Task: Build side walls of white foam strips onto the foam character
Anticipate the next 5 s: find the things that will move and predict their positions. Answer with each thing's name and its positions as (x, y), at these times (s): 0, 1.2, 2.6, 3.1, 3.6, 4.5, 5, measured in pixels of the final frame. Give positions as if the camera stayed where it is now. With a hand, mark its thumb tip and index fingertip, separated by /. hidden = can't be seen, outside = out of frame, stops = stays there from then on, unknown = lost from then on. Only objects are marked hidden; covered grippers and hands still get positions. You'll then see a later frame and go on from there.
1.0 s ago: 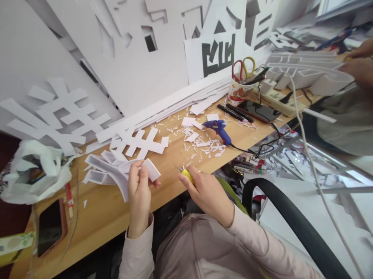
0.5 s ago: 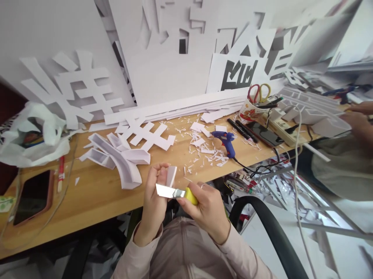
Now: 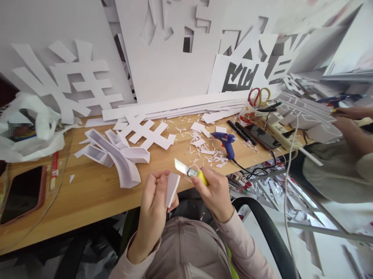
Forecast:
small white rectangular foam piece: (173, 189) (165, 180) (164, 181) (167, 181) (148, 182) (115, 185) (114, 187)
yellow utility knife: (196, 174) (181, 185) (181, 183) (184, 180) (202, 159) (199, 166) (198, 168)
left hand: (169, 171)/(170, 175) (158, 168)/(161, 172) stops
right hand: (192, 178)/(201, 188) (172, 190)/(187, 194) (177, 187)/(188, 190) (180, 186)/(190, 188) (202, 152)/(198, 170) (205, 151)/(199, 162) (204, 151)/(198, 163)

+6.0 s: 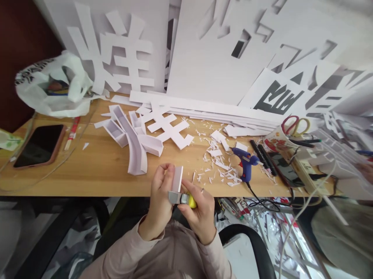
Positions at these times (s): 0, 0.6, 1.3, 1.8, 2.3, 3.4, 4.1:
small white rectangular foam piece: (177, 180) (176, 176) (178, 179) (178, 179) (178, 179) (178, 182) (157, 164)
yellow utility knife: (187, 200) (186, 193) (190, 196) (191, 194) (192, 190) (195, 181) (218, 173)
left hand: (175, 165)/(173, 173) (174, 160)/(171, 170) (176, 162)/(172, 173) (176, 163)/(172, 173) (177, 162)/(173, 175) (176, 163)/(174, 175) (155, 156)/(155, 153)
right hand: (177, 206)/(178, 181) (176, 199)/(177, 176) (179, 203)/(181, 176) (181, 201)/(181, 175) (181, 195)/(181, 173) (186, 179)/(184, 168) (227, 157)/(202, 163)

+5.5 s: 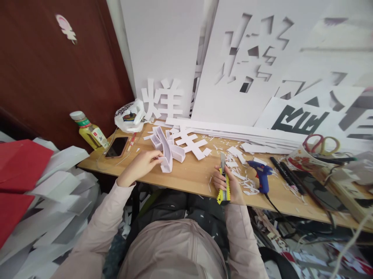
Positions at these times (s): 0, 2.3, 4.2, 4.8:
small white rectangular foam piece: (162, 160) (205, 154) (204, 165) (203, 167)
yellow utility knife: (223, 181) (218, 171) (212, 176) (214, 177)
left hand: (163, 159)/(164, 162) (202, 146)/(203, 157) (206, 158)/(204, 167) (199, 159)/(198, 168)
right hand: (223, 167)/(217, 168) (212, 171)/(209, 164) (204, 175)/(202, 163) (208, 177)/(205, 164)

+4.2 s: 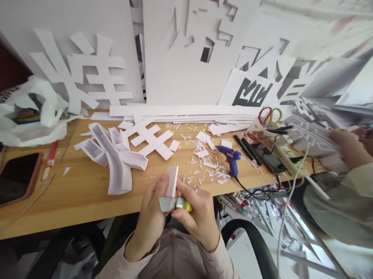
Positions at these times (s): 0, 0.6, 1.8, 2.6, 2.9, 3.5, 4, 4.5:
small white rectangular foam piece: (171, 182) (170, 184) (176, 184) (178, 191) (174, 187) (165, 183) (166, 186) (166, 187)
yellow utility knife: (184, 205) (187, 207) (190, 194) (193, 186) (205, 170) (179, 208) stops
left hand: (171, 174)/(172, 183) (162, 176)/(164, 183) (171, 174)/(176, 186) (174, 180)/(173, 194) (170, 177)/(168, 193) (158, 176)/(157, 194) (157, 178)/(160, 188) (159, 178)/(162, 191)
right hand: (171, 217)/(168, 179) (178, 221)/(172, 180) (179, 202)/(175, 172) (184, 188)/(178, 163) (203, 164)/(187, 156) (168, 221)/(164, 182) stops

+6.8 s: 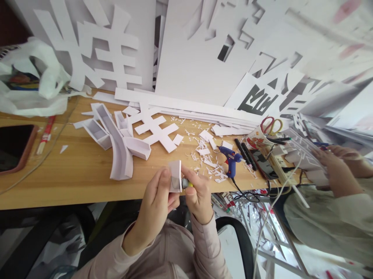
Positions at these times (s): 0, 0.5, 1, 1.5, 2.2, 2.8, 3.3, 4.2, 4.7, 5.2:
small white rectangular foam piece: (175, 177) (176, 178) (191, 202) (179, 184) (184, 187) (187, 192) (159, 184) (104, 169) (113, 174) (117, 180)
yellow utility knife: (187, 184) (187, 186) (195, 162) (190, 177) (199, 172) (196, 166) (197, 170) (198, 177) stops
left hand: (173, 168)/(172, 189) (173, 167)/(169, 189) (179, 183)/(176, 190) (177, 173)/(175, 194) (176, 176)/(174, 180) (180, 177)/(178, 186) unknown
right hand: (187, 191)/(172, 164) (186, 194)/(172, 167) (200, 165)/(188, 152) (191, 177)/(176, 159) (202, 172)/(185, 157) (201, 167)/(187, 156) (200, 170)/(185, 159) (211, 157)/(197, 162) (209, 158)/(198, 164) (208, 158)/(199, 166)

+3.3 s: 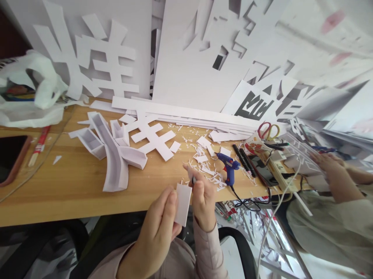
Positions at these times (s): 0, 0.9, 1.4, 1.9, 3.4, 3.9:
small white rectangular foam piece: (152, 198) (95, 183) (105, 188) (109, 193) (114, 189) (133, 181)
yellow utility knife: (193, 181) (195, 187) (194, 187) (194, 187) (193, 188) (195, 180)
right hand: (195, 182)/(181, 169) (208, 165)/(194, 171) (206, 166)/(195, 174) (205, 167)/(196, 176) (205, 167)/(193, 175) (187, 164)/(194, 163)

